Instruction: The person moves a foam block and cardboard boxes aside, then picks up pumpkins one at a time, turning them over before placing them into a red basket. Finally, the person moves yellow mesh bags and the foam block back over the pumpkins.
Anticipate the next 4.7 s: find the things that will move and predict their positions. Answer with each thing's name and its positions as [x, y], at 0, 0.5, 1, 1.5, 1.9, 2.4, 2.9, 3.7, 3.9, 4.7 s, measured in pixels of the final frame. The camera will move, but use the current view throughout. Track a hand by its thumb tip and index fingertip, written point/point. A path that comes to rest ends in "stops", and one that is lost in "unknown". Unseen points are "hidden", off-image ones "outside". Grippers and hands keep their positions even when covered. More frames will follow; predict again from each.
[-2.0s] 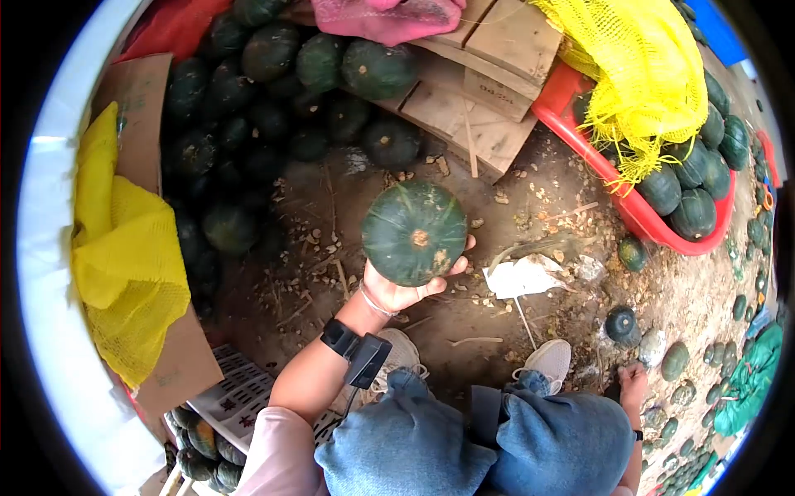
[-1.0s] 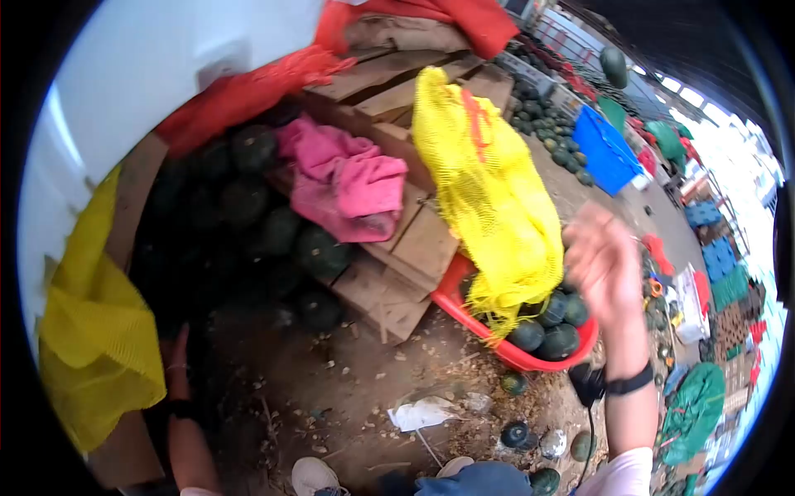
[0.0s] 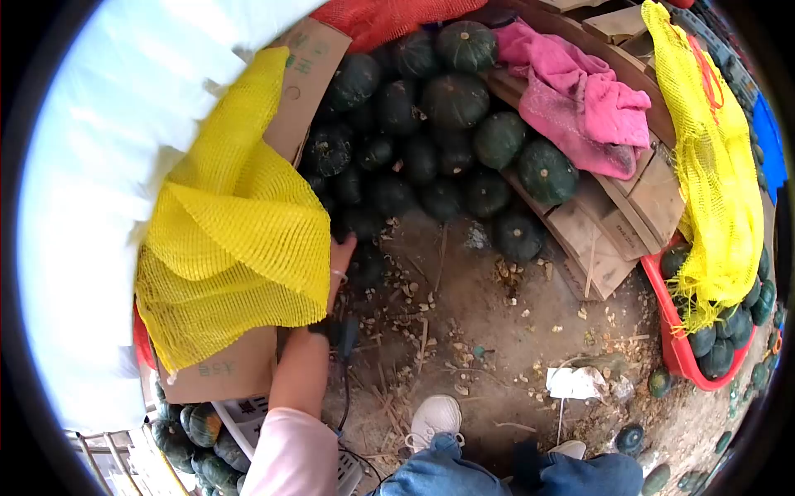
dark green pumpkin: [360, 223] [375, 239] [525, 359] [538, 376] [570, 364] [584, 382] hidden hidden hidden hidden
dark green pumpkin: [390, 196] [390, 196] [390, 196] [390, 196] [457, 324] [514, 375] [537, 380] hidden hidden hidden
dark green pumpkin: [365, 267] [365, 267] [365, 267] [365, 267] [365, 267] [365, 267] [385, 297] [424, 354] [505, 367] hidden
left hand: [351, 237]/[330, 211] [388, 257]/[367, 232] [491, 308]/[480, 281] [402, 218]/[380, 185] [428, 298]/[462, 297] [501, 335]/[530, 345] [531, 351]/[549, 350] [416, 346]/[426, 321] [477, 361]/[496, 325] [452, 226]/[450, 183]

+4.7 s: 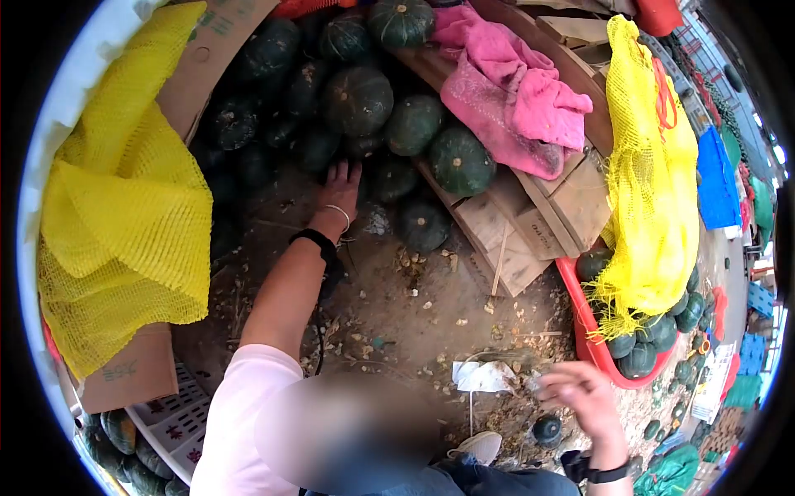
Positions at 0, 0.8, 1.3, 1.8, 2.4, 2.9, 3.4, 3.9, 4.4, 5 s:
dark green pumpkin: [347, 176] [440, 363] [436, 373] [478, 375] [583, 367] [669, 344] stops
dark green pumpkin: hidden hidden [327, 320] [357, 322] [315, 331] [400, 352] [447, 373] hidden hidden hidden
dark green striped pumpkin: hidden [355, 255] [355, 255] [355, 255] [355, 255] [355, 255] [355, 255] [356, 245] [413, 343] [449, 364]
left hand: [353, 210]/[356, 164] [438, 339]/[447, 326] [441, 388]/[441, 338] [368, 326]/[368, 307] [310, 300]/[319, 292] [374, 311]/[413, 312] [426, 356]/[431, 342] [371, 268]/[341, 220] [363, 308]/[428, 318] [442, 400]/[434, 317]
right hand: [559, 390]/[555, 364] [434, 383]/[456, 328] [480, 349]/[480, 331] [494, 352]/[457, 362] [605, 376]/[627, 343] [624, 366]/[646, 339] [459, 387]/[460, 346] unknown

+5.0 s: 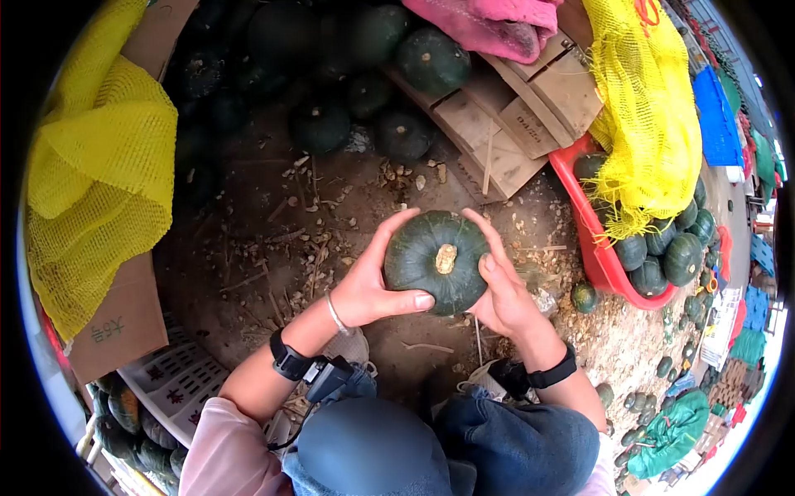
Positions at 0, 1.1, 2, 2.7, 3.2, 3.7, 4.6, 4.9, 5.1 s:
dark green striped pumpkin: [437, 262] [522, 310] [530, 458] hidden hidden hidden hidden hidden hidden
dark green pumpkin: [319, 124] hidden [429, 188] [622, 296] hidden hidden hidden hidden hidden
large green pumpkin: [432, 61] [432, 61] [432, 61] [432, 61] [440, 105] [704, 144] hidden hidden hidden
dull green pumpkin: [379, 35] [379, 35] [379, 35] [379, 35] [379, 35] [431, 81] hidden hidden hidden
olive green pumpkin: hidden hidden hidden hidden hidden hidden [328, 29] [322, 27] [358, 74]
left hand: [433, 303]/[415, 209] [378, 171]/[380, 148] [395, 166]/[421, 160] [436, 181]/[429, 120] [461, 109]/[428, 72] [446, 116]/[427, 44] [350, 64]/[322, 21] [352, 52]/[339, 5] [347, 72]/[360, 49]
right hand: [482, 257]/[467, 214] [535, 310]/[537, 281] [550, 460]/[552, 453] [653, 309]/[644, 263] [574, 292]/[574, 240] [745, 186]/[712, 163] unknown

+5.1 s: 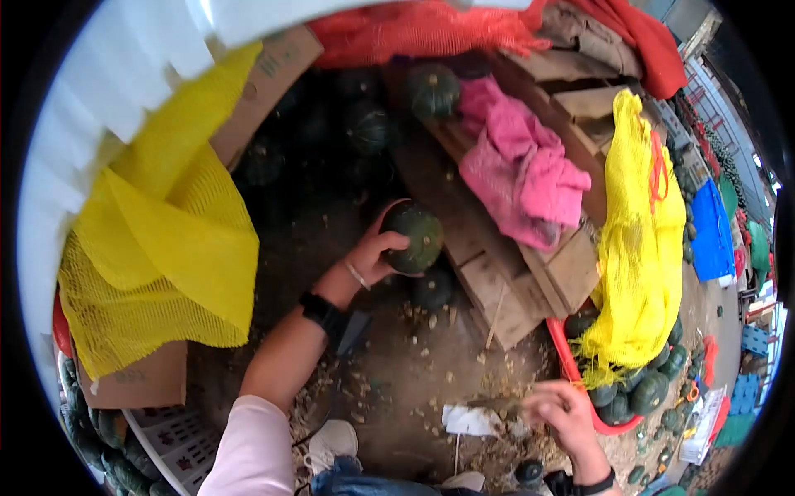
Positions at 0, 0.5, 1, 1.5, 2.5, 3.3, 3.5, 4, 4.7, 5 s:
olive green pumpkin: [411, 238] [532, 420] hidden hidden hidden hidden hidden hidden hidden hidden
green pumpkin with tan patch: hidden [336, 229] [349, 315] [420, 421] hidden hidden hidden hidden hidden hidden
dark green pumpkin: hidden hidden [318, 251] [293, 332] [562, 392] hidden hidden hidden hidden hidden
dark green pumpkin: [431, 289] [431, 289] [431, 289] [431, 289] [431, 289] [427, 379] [464, 425] hidden hidden hidden
dark green pumpkin: [408, 239] [408, 239] [408, 239] [408, 239] [408, 239] [408, 239] [408, 239] [411, 250] [719, 218] hidden
small green pumpkin: hidden [386, 213] [386, 213] [386, 213] [386, 213] [386, 213] [386, 213] [386, 213] [414, 240] [438, 358]
left hand: [405, 238]/[416, 209] [368, 281]/[353, 248] [324, 298]/[352, 295] [384, 377]/[393, 363] [405, 349]/[403, 328] [408, 350]/[433, 359] [409, 340]/[408, 321] [419, 283]/[424, 240] [421, 259]/[404, 224] [440, 362]/[433, 327]
right hand: [540, 407]/[539, 387] [549, 416]/[550, 378] [538, 416]/[536, 395] [431, 432]/[438, 388] [600, 386]/[584, 361] [441, 395]/[448, 353] [478, 417]/[481, 384] [621, 380]/[602, 367] [735, 325]/[730, 304] [500, 405]/[510, 363]

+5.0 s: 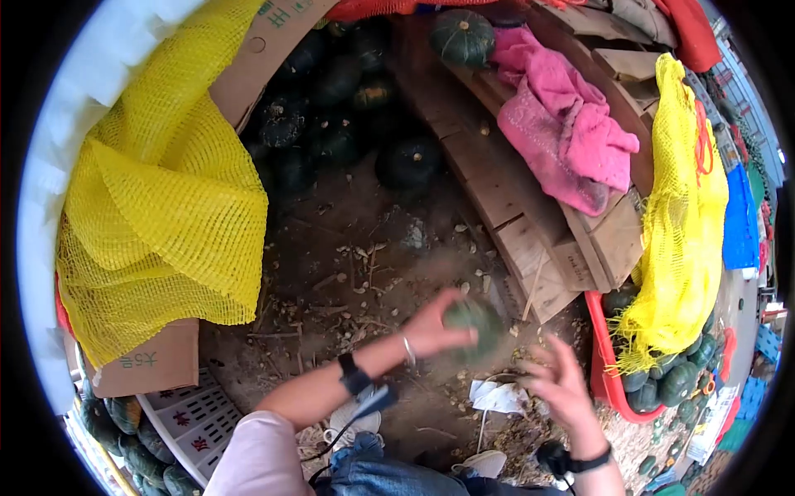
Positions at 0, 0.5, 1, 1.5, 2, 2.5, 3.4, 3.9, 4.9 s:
dark green pumpkin: [409, 165] [454, 200] [407, 361] [455, 400] [466, 403] [480, 413] hidden hidden hidden
green pumpkin with orange patch: hidden hidden hidden [288, 261] [288, 261] [288, 261] [265, 222] [271, 235] [503, 358]
cardboard box with green print: [147, 357] [147, 357] [147, 357] [147, 357] [147, 357] [147, 357] [147, 357] [147, 357] [362, 400]
left hand: [474, 336]/[466, 296] [453, 222]/[445, 175] [381, 325]/[413, 322] [436, 351]/[460, 362] [458, 366]/[467, 367] [462, 389]/[459, 385] [268, 231]/[234, 206] [285, 245]/[248, 212] [493, 348]/[486, 313]

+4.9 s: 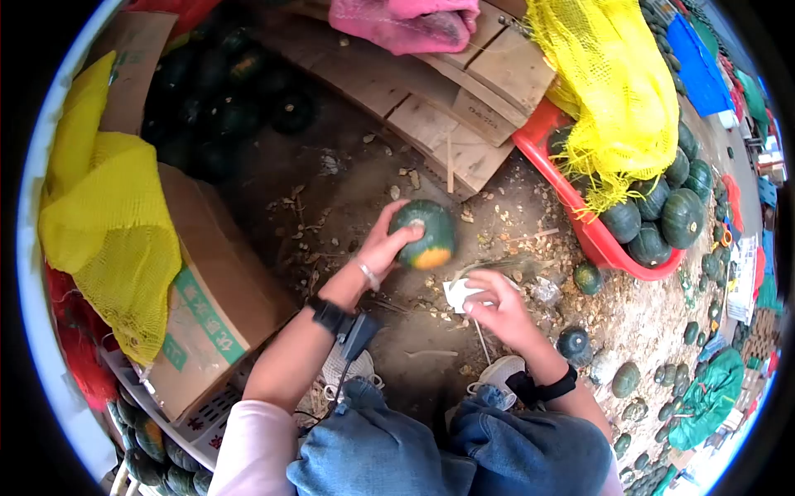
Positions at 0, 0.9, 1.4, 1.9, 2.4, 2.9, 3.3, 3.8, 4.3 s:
cardboard box with green print: [211, 291] [199, 329] [150, 307] hidden hidden hidden hidden hidden hidden
yellow mesh bag: [107, 223] [107, 223] [107, 223] [107, 223] [107, 223] [107, 223] [107, 223] [134, 221] [324, 326]
left hand: [425, 233]/[413, 203] [135, 372]/[118, 366] [226, 341]/[234, 314] unknown
right hand: [467, 307]/[469, 279] [483, 198]/[479, 211] [404, 252]/[402, 243] [537, 288]/[508, 250] [493, 290]/[463, 258] [487, 263]/[474, 253] [478, 291]/[470, 281] [467, 300]/[457, 286] [396, 320]/[359, 296]

